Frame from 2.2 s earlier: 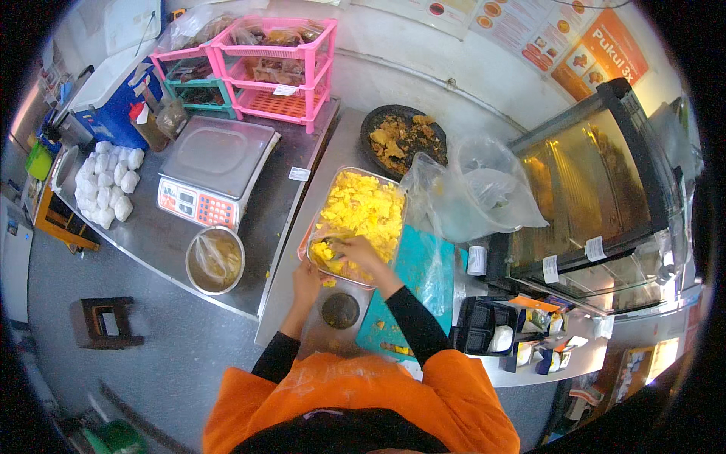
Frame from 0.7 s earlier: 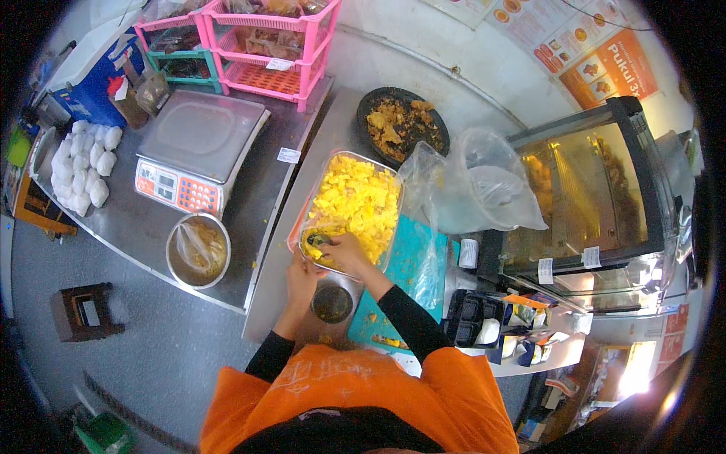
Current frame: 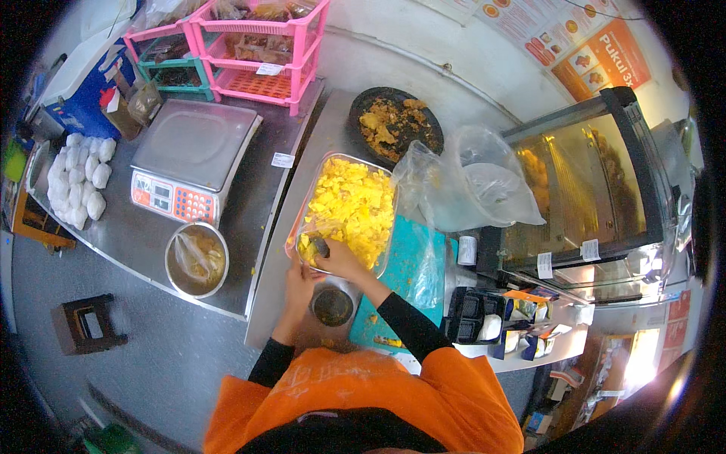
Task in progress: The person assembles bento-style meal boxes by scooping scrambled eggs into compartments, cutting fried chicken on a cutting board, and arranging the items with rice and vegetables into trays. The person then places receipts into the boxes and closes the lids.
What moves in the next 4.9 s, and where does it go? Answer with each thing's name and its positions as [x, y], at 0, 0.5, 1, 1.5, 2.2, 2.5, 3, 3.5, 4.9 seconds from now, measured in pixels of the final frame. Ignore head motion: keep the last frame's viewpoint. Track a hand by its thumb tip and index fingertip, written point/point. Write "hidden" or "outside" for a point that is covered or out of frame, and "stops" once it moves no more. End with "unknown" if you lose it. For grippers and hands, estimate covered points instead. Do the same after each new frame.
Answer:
small metal scoop: [320, 246] [326, 237] [495, 312] [496, 304] [493, 304] [397, 273] [317, 252] [321, 230] [471, 291]
portion of scrambled egg: [312, 244] [323, 235] [494, 310] [495, 301] [475, 304] stops
left hand: [308, 262]/[302, 246] [298, 269]/[289, 254] [446, 346]/[451, 336] [478, 337]/[483, 314] [438, 330]/[446, 320] [319, 271]/[300, 256] [306, 263]/[301, 248] [309, 265]/[299, 249] [411, 303]/[416, 286]
right hand: [311, 260]/[320, 247] [322, 242]/[318, 238] [503, 306]/[489, 301] [503, 297]/[491, 291] [483, 308]/[489, 298] [401, 283]/[394, 274] [311, 261]/[318, 245] [317, 244]/[324, 238] [463, 299]/[458, 299]

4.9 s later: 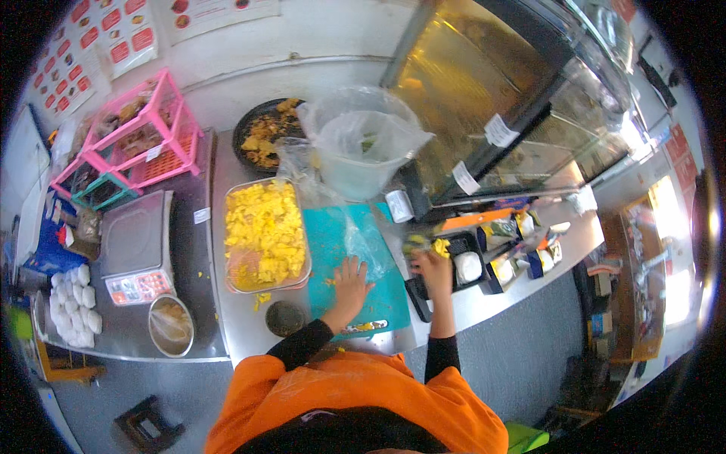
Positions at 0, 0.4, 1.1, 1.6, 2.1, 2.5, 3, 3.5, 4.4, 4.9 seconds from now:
small metal scoop: [416, 244] [265, 271] stops
sliding glass door: hidden hidden [581, 153] [581, 153] [581, 153] [570, 149] [560, 141] stops
left hand: [369, 282]/[363, 265] [355, 274]/[345, 267] [467, 244]/[452, 254] [577, 279]/[586, 265] [572, 253]/[575, 244] [539, 232]/[541, 227] [536, 229]/[535, 226] [495, 250]/[493, 250] [497, 267]/[491, 269] [488, 289]/[486, 286]
right hand: [414, 255]/[412, 257] [303, 253]/[308, 224] [470, 306]/[469, 292] [558, 259]/[544, 236] [595, 189]/[601, 182] [574, 171]/[578, 166] [579, 118]/[580, 106] [574, 108]/[572, 98] [577, 111]/[570, 102] [565, 106]/[556, 94]

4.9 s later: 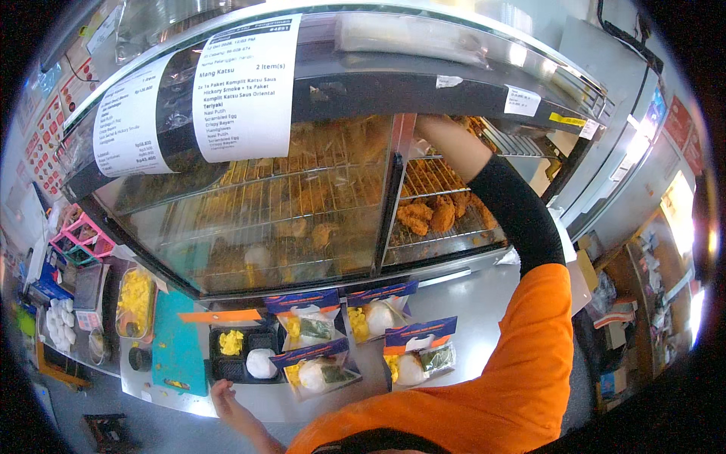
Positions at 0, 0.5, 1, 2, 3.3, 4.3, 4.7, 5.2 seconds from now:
breaded chicken cutlet: hidden hidden hidden hidden [149, 383] [175, 356] [153, 330] [153, 330]
breaded chicken cutlet: hidden hidden hidden hidden [178, 377] [149, 311] stops
large black-handled knife: [207, 360] [207, 360] [207, 360] [207, 360] [207, 360] [220, 351] [208, 363] [204, 368]
left hand: [226, 389]/[227, 385] [230, 373]/[229, 371] [230, 378]/[230, 376] [233, 433]/[232, 430] [170, 386]/[165, 382] [192, 367]/[200, 346] [179, 329]/[175, 311] [203, 317]/[207, 305]
right hand: [386, 129]/[375, 117] [382, 121]/[378, 110] [445, 102]/[448, 94] [419, 85]/[427, 77] [202, 383]/[191, 369] [211, 384]/[216, 377] [207, 395]/[209, 386] [196, 394]/[203, 385]

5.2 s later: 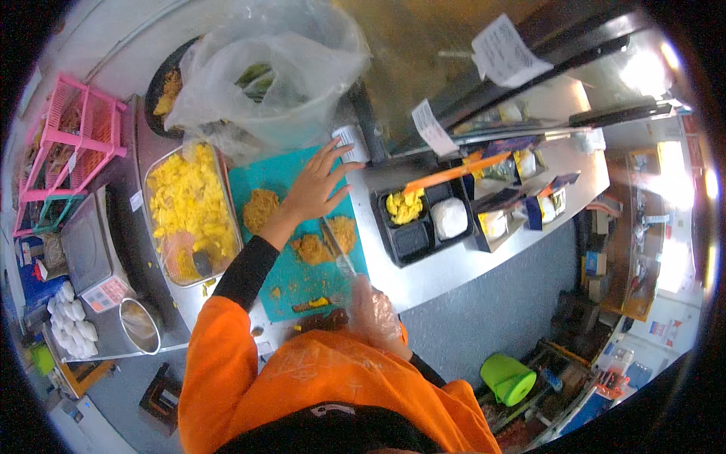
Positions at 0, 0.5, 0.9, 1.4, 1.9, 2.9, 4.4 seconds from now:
large black-handled knife: [343, 259] [356, 252] [360, 236] [334, 252] [324, 257] [320, 255] [325, 251]
left hand: [346, 183]/[355, 162] [363, 175]/[370, 148] [365, 167]/[365, 138] [330, 187]/[331, 159] [331, 194]/[332, 166] [285, 254]/[257, 230] [328, 178]/[322, 152]
right hand: [352, 301]/[359, 284] [357, 285]/[369, 273] [372, 263]/[373, 257] [347, 278]/[351, 266] [330, 288]/[340, 281] [350, 292]/[354, 279] [331, 292]/[340, 276]

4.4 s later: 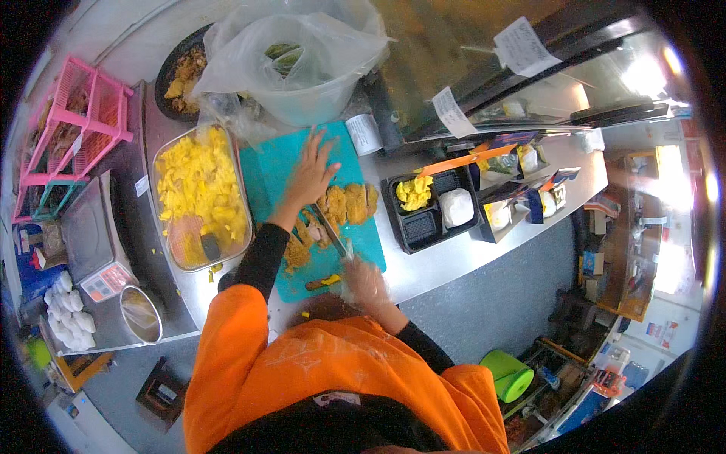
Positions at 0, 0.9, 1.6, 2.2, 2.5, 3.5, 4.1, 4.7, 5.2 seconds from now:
breaded chicken cutlet: [349, 204] [349, 204] [349, 204] [349, 204] [349, 204] [349, 204] [349, 204] [349, 204] [329, 180]
breaded chicken cutlet: [306, 239] [306, 239] [306, 239] [295, 226] [281, 230] [565, 199] [547, 182] [556, 185] [556, 185]
large black-handled knife: [334, 238] [315, 269] [358, 283] [370, 291] stops
purple and orange meal box: [550, 201] [550, 201] [550, 201] [550, 201] [550, 201] [534, 194] [542, 183] [549, 188] [549, 188]
left hand: [340, 164]/[335, 139] [300, 198]/[292, 174] [269, 269]/[260, 256] [266, 270]/[261, 255] [289, 303]/[286, 290] [533, 206]/[542, 195] [528, 207]/[538, 195] [477, 287]/[472, 279] [315, 330]/[306, 322]
right hand: [339, 279]/[348, 263] [349, 311]/[351, 297] [380, 299]/[386, 274] [281, 243]/[277, 215] [272, 248]/[266, 224] [572, 197]/[562, 187] [552, 184]/[552, 171] [556, 237]/[542, 183] [294, 188]/[305, 160]

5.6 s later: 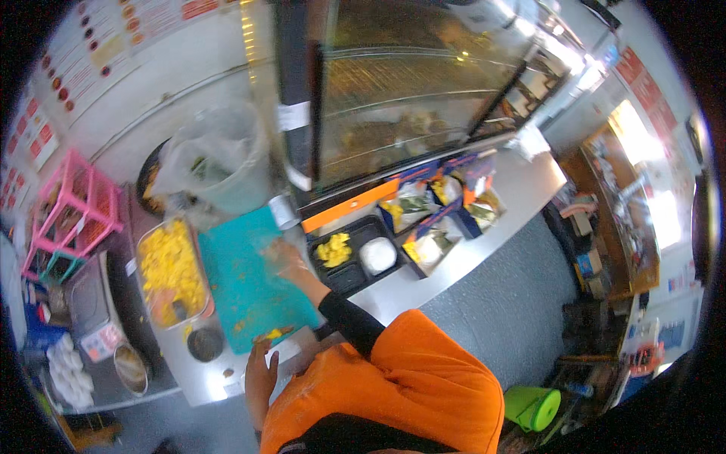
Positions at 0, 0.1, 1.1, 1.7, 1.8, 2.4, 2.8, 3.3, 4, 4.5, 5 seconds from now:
breaded chicken cutlet: [278, 254] [282, 258] [504, 150] [465, 181] [459, 189] [460, 186] [465, 179] stops
left hand: [280, 355]/[271, 343] [294, 344]/[288, 330] [467, 193]/[458, 191] [447, 203]/[442, 192] [443, 207]/[443, 195] [454, 212]/[458, 201] [367, 279]/[363, 268] [304, 310]/[296, 305] [299, 292]/[289, 287] [306, 273]/[302, 272] [326, 278]/[325, 273]
right hand: [269, 261]/[274, 244] [271, 269]/[274, 248] [501, 144]/[494, 145] [457, 179]/[451, 188] [450, 181]/[445, 189] [453, 183]/[450, 186] [511, 139]/[506, 137] [479, 43]/[480, 36] [494, 58]/[488, 41] [456, 21]/[457, 16] [486, 48]/[483, 43]

